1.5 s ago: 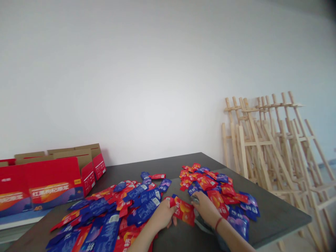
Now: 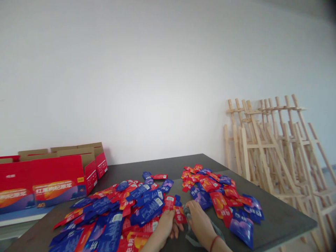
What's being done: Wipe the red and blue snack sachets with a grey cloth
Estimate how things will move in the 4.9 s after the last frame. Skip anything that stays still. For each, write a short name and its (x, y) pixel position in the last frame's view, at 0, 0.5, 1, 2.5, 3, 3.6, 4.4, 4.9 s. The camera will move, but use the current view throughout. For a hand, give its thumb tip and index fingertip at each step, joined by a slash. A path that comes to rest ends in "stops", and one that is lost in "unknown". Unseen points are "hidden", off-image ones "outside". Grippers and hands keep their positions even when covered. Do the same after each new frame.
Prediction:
grey cloth: (202, 230) (199, 209) (199, 222) (209, 218) (202, 226) (195, 223) (197, 223) (200, 223)
red snack sachet: (180, 216) (188, 216) (185, 218) hidden hidden hidden hidden hidden
blue snack sachet: hidden hidden hidden (193, 212) (188, 221) (185, 206) (182, 205) hidden
left hand: (175, 205)/(183, 224) (178, 220)/(183, 221) (175, 219)/(178, 221) (190, 220)/(189, 215) (186, 230)/(192, 221) (186, 215)/(189, 216) (176, 214)/(182, 215) (150, 194)/(154, 194)
right hand: (191, 219)/(185, 212) (199, 204)/(193, 198) (195, 213)/(190, 205) (206, 204)/(202, 202) (197, 217)/(190, 209) (188, 225)/(180, 213) (190, 218)/(183, 210) (198, 215)/(193, 201)

